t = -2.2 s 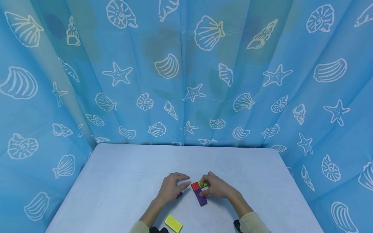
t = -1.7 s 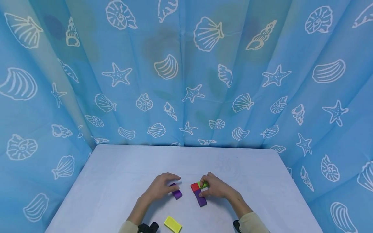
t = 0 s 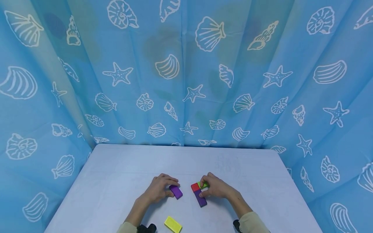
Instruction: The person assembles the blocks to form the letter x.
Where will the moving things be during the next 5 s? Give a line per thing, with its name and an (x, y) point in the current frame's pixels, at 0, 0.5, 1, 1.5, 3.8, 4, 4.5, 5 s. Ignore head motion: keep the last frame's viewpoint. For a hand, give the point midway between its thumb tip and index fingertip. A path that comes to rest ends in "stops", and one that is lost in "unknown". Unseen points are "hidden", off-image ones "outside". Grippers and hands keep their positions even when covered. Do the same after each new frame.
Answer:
purple rectangular block: (176, 192) (176, 191) (176, 191) (176, 190) (180, 186) stops
left hand: (181, 187) (181, 187) (181, 186) (181, 185) (185, 181) stops

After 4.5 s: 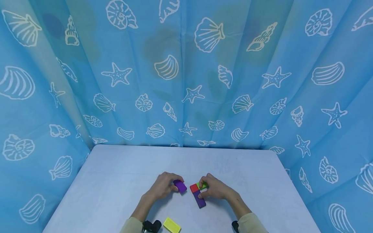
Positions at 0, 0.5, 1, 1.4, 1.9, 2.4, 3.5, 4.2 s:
purple rectangular block: (180, 186) (180, 186) (180, 186) (181, 185) (181, 184) (182, 182) (184, 181) (186, 180)

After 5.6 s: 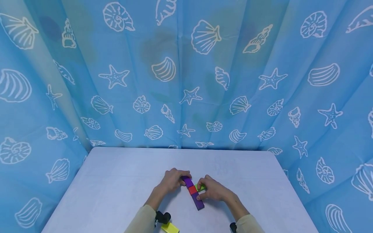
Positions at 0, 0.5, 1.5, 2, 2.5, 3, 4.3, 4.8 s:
left hand: (192, 177) (192, 177) (190, 174) (190, 175) (190, 173) (188, 175) (183, 189) (183, 203)

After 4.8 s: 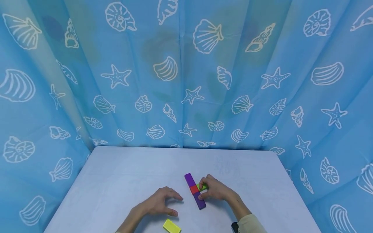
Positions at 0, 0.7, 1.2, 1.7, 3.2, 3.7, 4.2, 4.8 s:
left hand: (184, 202) (183, 214) (180, 221) (179, 224) (179, 223) (179, 223) stops

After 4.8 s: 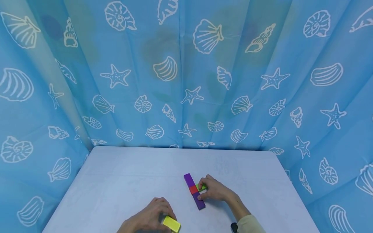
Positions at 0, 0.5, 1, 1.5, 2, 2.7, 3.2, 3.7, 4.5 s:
yellow rectangular block: (171, 224) (171, 223) (172, 223) (171, 222) (172, 221) (172, 218) (172, 217) (172, 215) (173, 213)
left hand: (179, 221) (179, 219) (179, 219) (179, 219) (179, 217) (180, 214) (180, 214) (180, 211) (180, 209)

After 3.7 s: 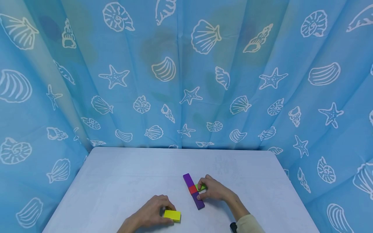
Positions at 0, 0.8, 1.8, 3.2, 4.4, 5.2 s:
yellow rectangular block: (172, 216) (172, 213) (174, 211) (178, 204) (179, 200) (183, 196)
left hand: (179, 211) (179, 209) (180, 208) (185, 201) (186, 197) (189, 194)

